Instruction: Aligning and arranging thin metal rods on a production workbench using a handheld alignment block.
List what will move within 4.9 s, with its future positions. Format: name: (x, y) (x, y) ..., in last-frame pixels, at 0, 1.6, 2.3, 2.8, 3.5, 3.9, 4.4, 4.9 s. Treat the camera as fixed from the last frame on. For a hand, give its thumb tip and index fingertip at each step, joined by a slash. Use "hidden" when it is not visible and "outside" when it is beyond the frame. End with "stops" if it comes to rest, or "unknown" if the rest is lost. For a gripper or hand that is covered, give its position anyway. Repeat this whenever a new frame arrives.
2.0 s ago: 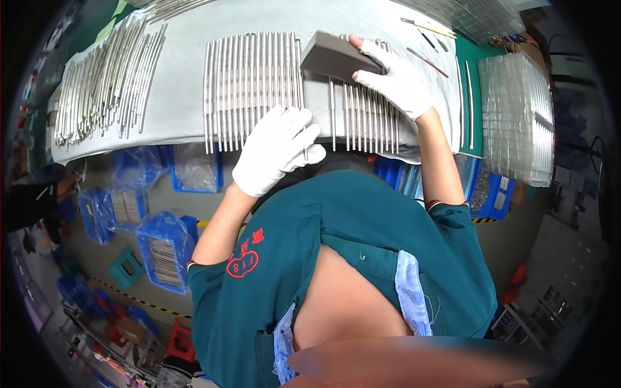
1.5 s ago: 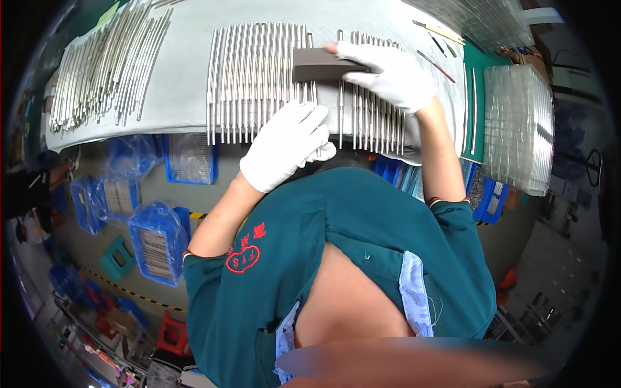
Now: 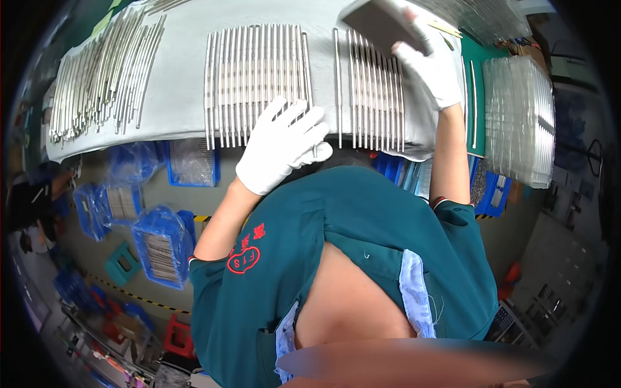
dark gray alignment block: (380, 24) (410, 27) (415, 18) (416, 18) (418, 20) (420, 17) (424, 18) (426, 16)
thin metal rod: (310, 92) (347, 87) hidden hidden hidden hidden hidden hidden
bunch of thin metal rods: (287, 82) (336, 83) (354, 87) stops
bunch of thin metal rods: (262, 84) (262, 84) (262, 84) (294, 83) (287, 83) (303, 81) (321, 82) (321, 82)
bunch of thin metal rods: (238, 86) (238, 86) (238, 86) (238, 86) (238, 86) (238, 86) (254, 86) (283, 83)
left hand: (319, 149)/(321, 129) (333, 160)/(350, 122) (337, 162)/(340, 115) (315, 158)/(312, 108) (301, 156)/(289, 108) (323, 163)/(325, 118) (289, 150)/(265, 100) (291, 144)/(264, 95)
right hand: (395, 46)/(404, 14) (408, 34)/(425, 29) (415, 31)/(441, 19) (415, 31)/(442, 20) (416, 31)/(444, 20) stops

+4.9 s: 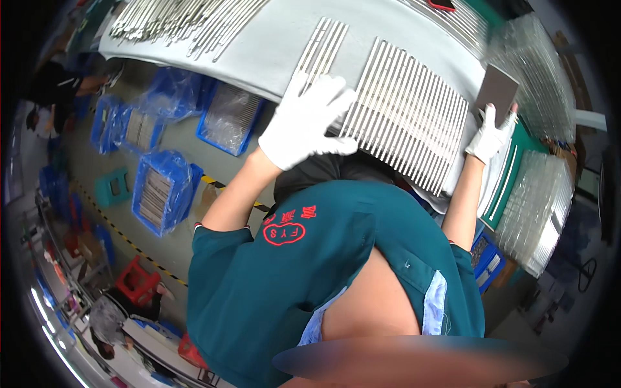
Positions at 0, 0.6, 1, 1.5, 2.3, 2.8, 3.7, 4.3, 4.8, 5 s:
dark gray alignment block: (497, 93) (498, 92) (495, 96) (493, 94) (491, 94) (490, 77) (495, 77) (498, 75) (500, 77) (501, 81)
bunch of thin metal rods: (314, 68) (339, 83) (345, 81) stops
left hand: (349, 148)/(346, 95) (358, 149)/(351, 94) (338, 110)/(344, 83) (335, 150)/(333, 92) (267, 131)/(270, 138) (296, 177)/(277, 157) (280, 165)/(279, 151) (283, 176)/(280, 163) (285, 166)/(277, 155) (284, 168)/(277, 159)
right hand: (488, 102)/(512, 103) (489, 103)/(511, 103) (488, 104)/(510, 104) (487, 103)/(509, 103) (486, 101)/(507, 101) (483, 87)/(505, 84) (487, 87)/(511, 86) (493, 84)/(514, 85) (494, 85)/(516, 87) (497, 89)/(516, 91)

